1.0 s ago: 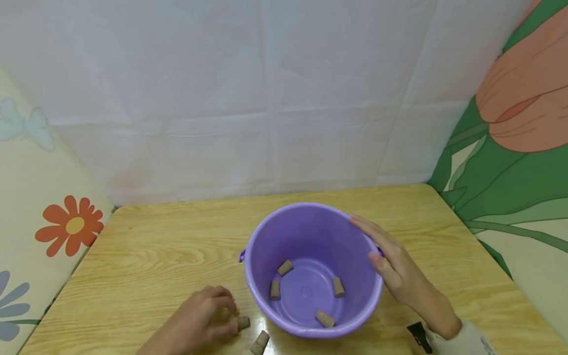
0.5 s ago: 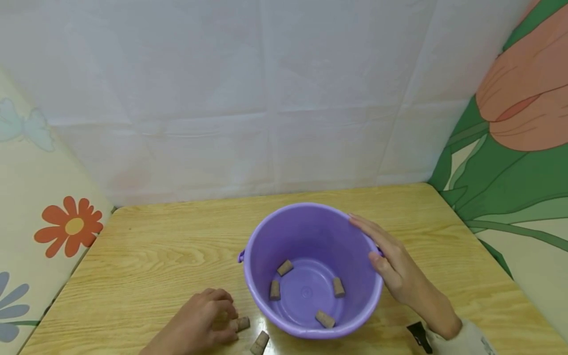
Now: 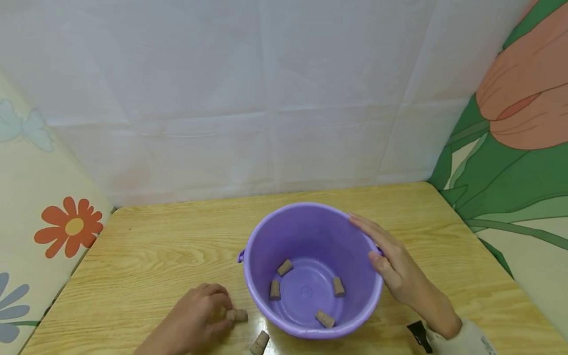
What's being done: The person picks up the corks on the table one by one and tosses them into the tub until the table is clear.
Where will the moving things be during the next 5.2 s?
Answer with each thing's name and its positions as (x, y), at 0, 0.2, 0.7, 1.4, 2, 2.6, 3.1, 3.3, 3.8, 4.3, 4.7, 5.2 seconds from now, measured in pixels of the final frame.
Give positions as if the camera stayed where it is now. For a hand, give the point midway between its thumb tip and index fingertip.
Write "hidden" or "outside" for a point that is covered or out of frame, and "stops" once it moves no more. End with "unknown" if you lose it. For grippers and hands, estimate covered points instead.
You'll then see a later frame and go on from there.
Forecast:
brown cork: (237, 316) (232, 301) (225, 270) (230, 246) (255, 250) (302, 323) stops
left hand: (233, 321) (227, 307) (218, 277) (223, 252) (248, 254) (246, 251) (232, 259) (237, 269) (244, 286) (253, 311) (260, 328) (264, 344)

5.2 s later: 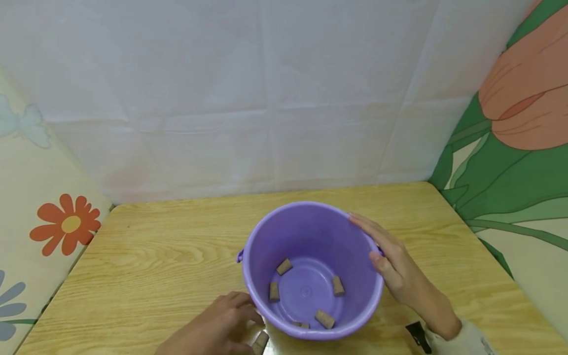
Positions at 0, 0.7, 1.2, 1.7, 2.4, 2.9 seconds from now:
brown cork: (260, 343) (259, 345) (245, 306) (232, 270) (242, 238) (287, 271)
left hand: (263, 344) (262, 350) (245, 310) (228, 275) (240, 243) (256, 246)

